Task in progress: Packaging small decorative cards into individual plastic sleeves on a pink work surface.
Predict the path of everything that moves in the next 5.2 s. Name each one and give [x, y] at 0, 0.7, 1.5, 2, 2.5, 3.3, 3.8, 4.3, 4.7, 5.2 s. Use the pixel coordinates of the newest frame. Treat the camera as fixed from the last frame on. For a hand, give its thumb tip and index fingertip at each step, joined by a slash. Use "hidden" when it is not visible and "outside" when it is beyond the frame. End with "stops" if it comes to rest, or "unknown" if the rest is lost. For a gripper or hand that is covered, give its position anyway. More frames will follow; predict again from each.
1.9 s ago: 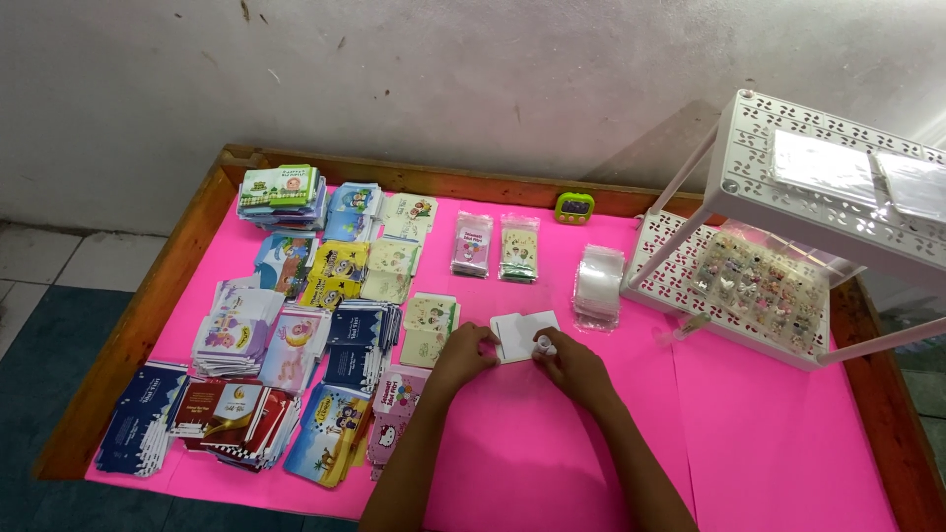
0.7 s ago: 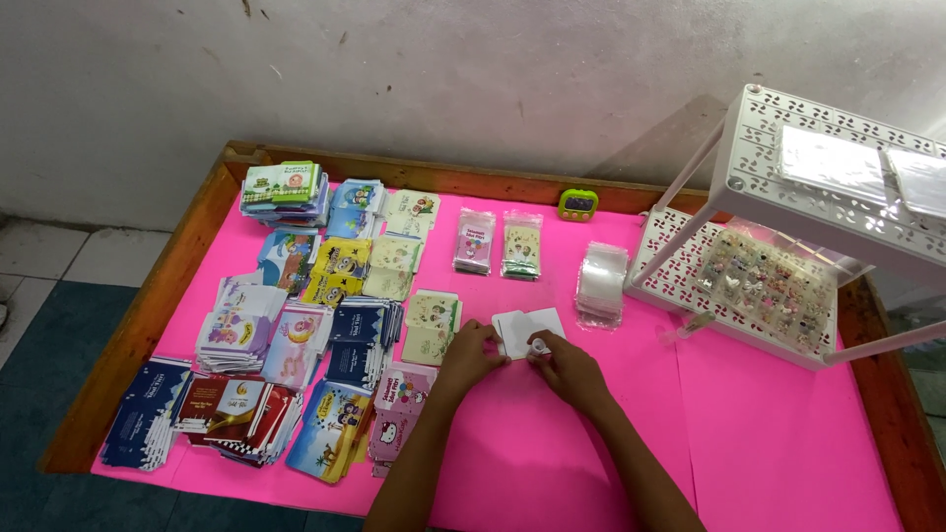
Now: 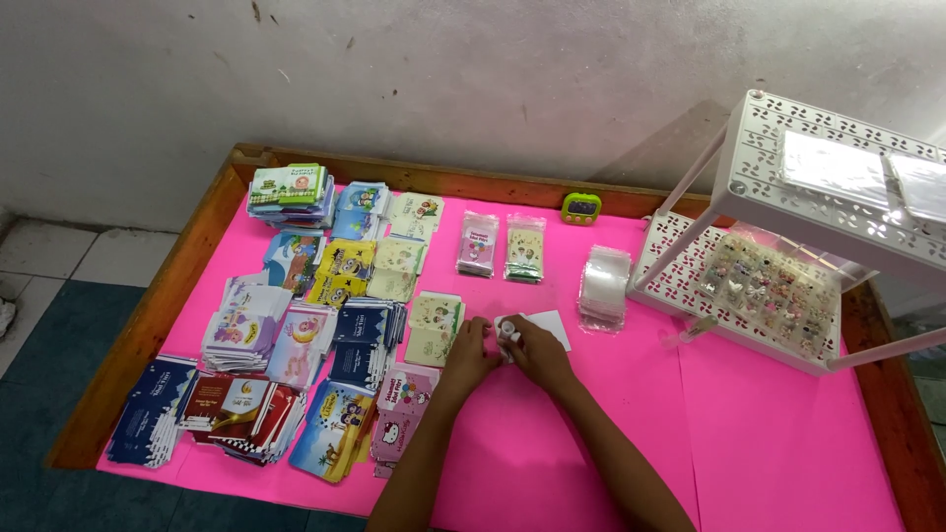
cream cartoon card envelope: [538, 327] [520, 338] stops
glue stick: [507, 332] [541, 307] [562, 331] [562, 337] [545, 341] [549, 320] [558, 350] [565, 354] [547, 335] [542, 310]
left hand: [498, 356]/[488, 326] [503, 360]/[495, 328] [506, 358]/[520, 342] [504, 359]/[513, 325] [498, 359]/[504, 332] [498, 358]/[503, 328] [499, 359]/[502, 328] [512, 356]/[501, 327] [512, 358]/[511, 330] [509, 360]/[518, 337]
right hand: [506, 341]/[504, 328] [530, 310]/[536, 308] [550, 330]/[545, 337] [553, 332]/[538, 339] [533, 336]/[530, 354] [538, 319]/[533, 333] [546, 345]/[545, 366] [555, 348]/[553, 370] [532, 340]/[534, 334] [530, 310]/[541, 319]

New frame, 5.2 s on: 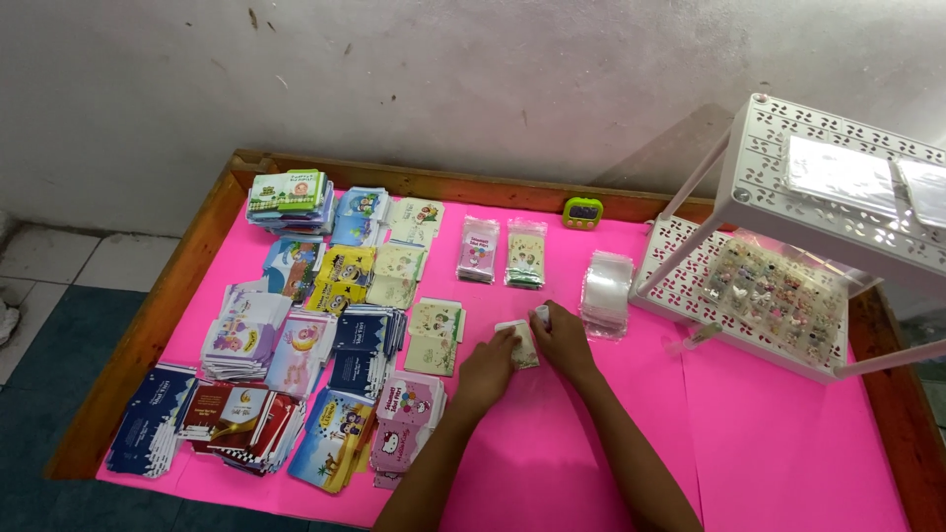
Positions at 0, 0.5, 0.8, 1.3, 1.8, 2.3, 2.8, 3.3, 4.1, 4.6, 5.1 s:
cream cartoon card envelope: [520, 344] [516, 343] [513, 345] [508, 352] [502, 353] [507, 331] [510, 340] [516, 340] [516, 341] [506, 332] [508, 331]
glue stick: [542, 315] [537, 364] [539, 344] [501, 321] [504, 333] [510, 347] [536, 343] [532, 312] [536, 399] [619, 339] [645, 316]
left hand: [509, 366]/[518, 342] [510, 366]/[514, 341] [511, 365]/[490, 334] [506, 362]/[483, 338] [504, 365]/[491, 340] [489, 357]/[497, 345] [505, 359]/[494, 343] [508, 359]/[513, 339] [516, 355]/[512, 342] [530, 361]/[518, 333] [548, 374]/[528, 334]
right hand: [531, 316]/[542, 324] [533, 375]/[532, 352] [525, 349]/[535, 350] [494, 330]/[494, 321] [496, 342]/[500, 334] [501, 360]/[506, 350] [525, 354]/[526, 343] [521, 317]/[526, 311] [532, 408]/[533, 371] [608, 340]/[615, 335] [656, 324]/[650, 310]

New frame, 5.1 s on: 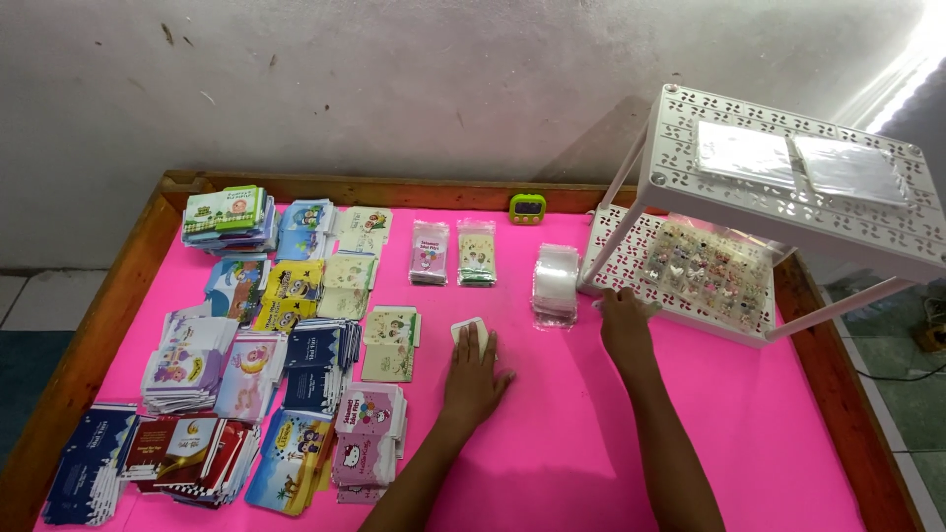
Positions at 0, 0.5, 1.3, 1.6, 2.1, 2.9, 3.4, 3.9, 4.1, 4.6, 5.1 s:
cream cartoon card envelope: [470, 332] [471, 335] [474, 340] [474, 338] [477, 343] [480, 351] stops
clear plastic sleeve: [556, 281] [556, 281] [556, 281] [558, 281] [551, 299] [477, 352] [476, 349] [477, 347] [480, 346] [484, 338] [480, 336]
left hand: [513, 371]/[491, 334] [514, 373]/[491, 335] [513, 376]/[484, 335] [513, 374]/[482, 332] [513, 375]/[477, 333] [466, 344]/[467, 339] [463, 341]/[459, 339] [464, 338]/[467, 339] [472, 341]/[471, 342] [483, 343]/[484, 346] [483, 345]/[482, 348]
right hand: [610, 311]/[604, 299] [592, 311]/[597, 293] [552, 314]/[558, 299] [551, 306]/[556, 306] [551, 306]/[555, 304] [502, 329]/[499, 319] [497, 344]/[494, 322] [492, 343]/[488, 326] [492, 343]/[490, 329] [484, 344]/[486, 328] [482, 339]/[479, 318]

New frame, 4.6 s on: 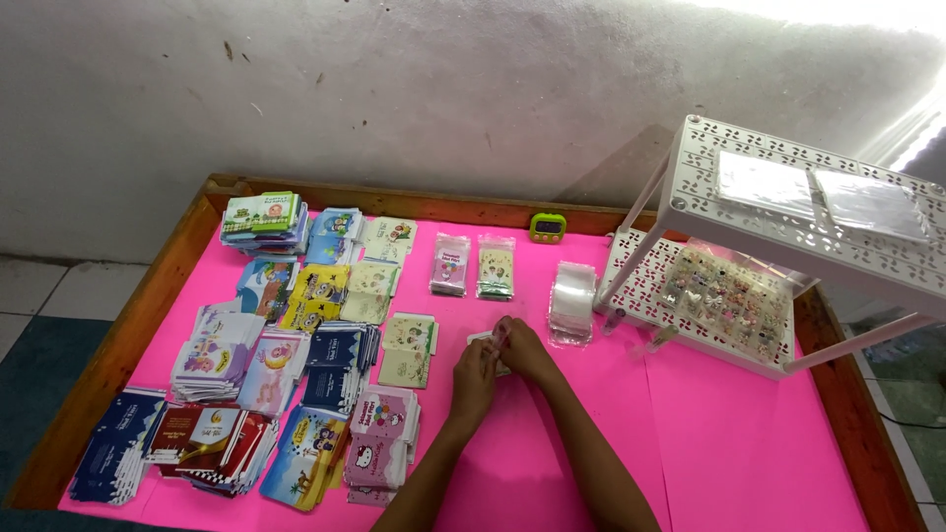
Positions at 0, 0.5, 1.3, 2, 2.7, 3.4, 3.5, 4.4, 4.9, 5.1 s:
cream cartoon card envelope: [491, 352] [491, 352] [491, 352] [491, 352] [525, 329] [527, 314] [524, 315] [511, 342] [502, 337] [502, 341]
clear plastic sleeve: [495, 343] [491, 342] [493, 343] [479, 342] [477, 332] [503, 362] [503, 361] [505, 372] stops
left hand: [494, 349]/[495, 352] [493, 351]/[493, 354] [495, 351]/[493, 352] [467, 333]/[472, 335] [473, 337]/[476, 343] [497, 349]/[497, 352] [500, 350]/[498, 353] [504, 358]/[506, 354] stops
right hand: [495, 352]/[497, 336] [492, 346]/[491, 326] [496, 348]/[492, 326] [484, 358]/[484, 325] [523, 323]/[524, 316] [531, 309]/[529, 311] [527, 310]/[524, 311] [519, 341]/[514, 335] [522, 339]/[502, 311] [520, 333]/[505, 317]

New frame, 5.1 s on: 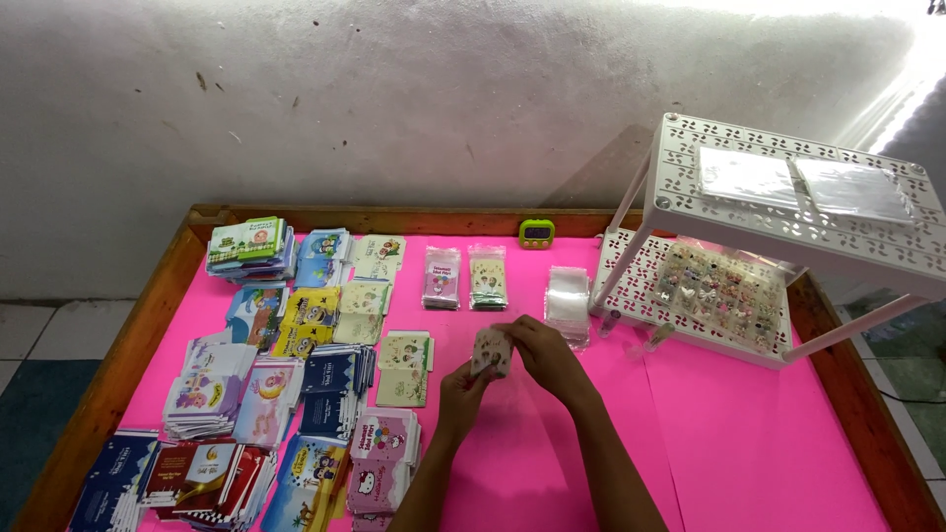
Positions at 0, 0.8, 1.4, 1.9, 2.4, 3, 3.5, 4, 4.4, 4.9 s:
cream cartoon card envelope: [492, 353] [488, 391] [476, 390] [495, 317] [485, 280] stops
clear plastic sleeve: [497, 387] [488, 385] [474, 385] [495, 314] [485, 277] stops
cream cartoon card envelope: [404, 369] [404, 369] [404, 369] [404, 369] [404, 369] [404, 369] [406, 365] [476, 328] [509, 357] [510, 360]
left hand: [494, 372]/[498, 367] [467, 362]/[485, 356] [444, 356]/[457, 345] [457, 354]/[464, 334] [467, 360]/[470, 340] [469, 378]/[485, 395] [467, 380]/[482, 395] [468, 366]/[474, 355] [481, 359]/[473, 352] [484, 370]/[475, 369]
right hand: [512, 343]/[496, 328] [492, 372]/[490, 363] [487, 383]/[474, 351] [510, 315]/[514, 304] [501, 277]/[510, 266] [408, 367]/[418, 341] [421, 361]/[424, 351] [492, 338]/[501, 306] [498, 382]/[503, 383] [501, 377]/[500, 351]

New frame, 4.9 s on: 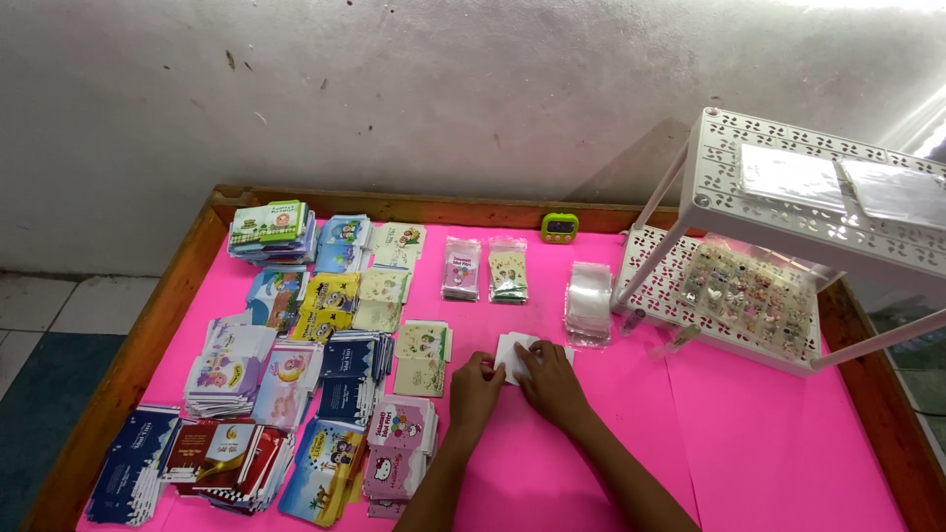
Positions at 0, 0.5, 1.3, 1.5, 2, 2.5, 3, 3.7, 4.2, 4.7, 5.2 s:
glue stick: [633, 321] [633, 321] [633, 321] [633, 321] [633, 317] [528, 353] [508, 337] [506, 341] [506, 328] [505, 339] [505, 355]
left hand: [502, 365]/[492, 363] [501, 375]/[497, 376] [502, 373]/[503, 370] [501, 373]/[502, 369] [504, 376]/[505, 360] [500, 378]/[502, 350] [499, 379]/[494, 343] [498, 377]/[492, 349] [498, 379]/[490, 355] [498, 379]/[490, 359] [498, 379]/[495, 373]
right hand: [518, 373]/[518, 346] [521, 376]/[509, 357] [529, 378]/[512, 356] [556, 350]/[548, 327] [625, 329]/[636, 304] [524, 364]/[524, 346] [505, 353]/[504, 335] [507, 356]/[502, 337] [505, 346]/[502, 327] [507, 354]/[506, 336] [507, 369]/[504, 352]

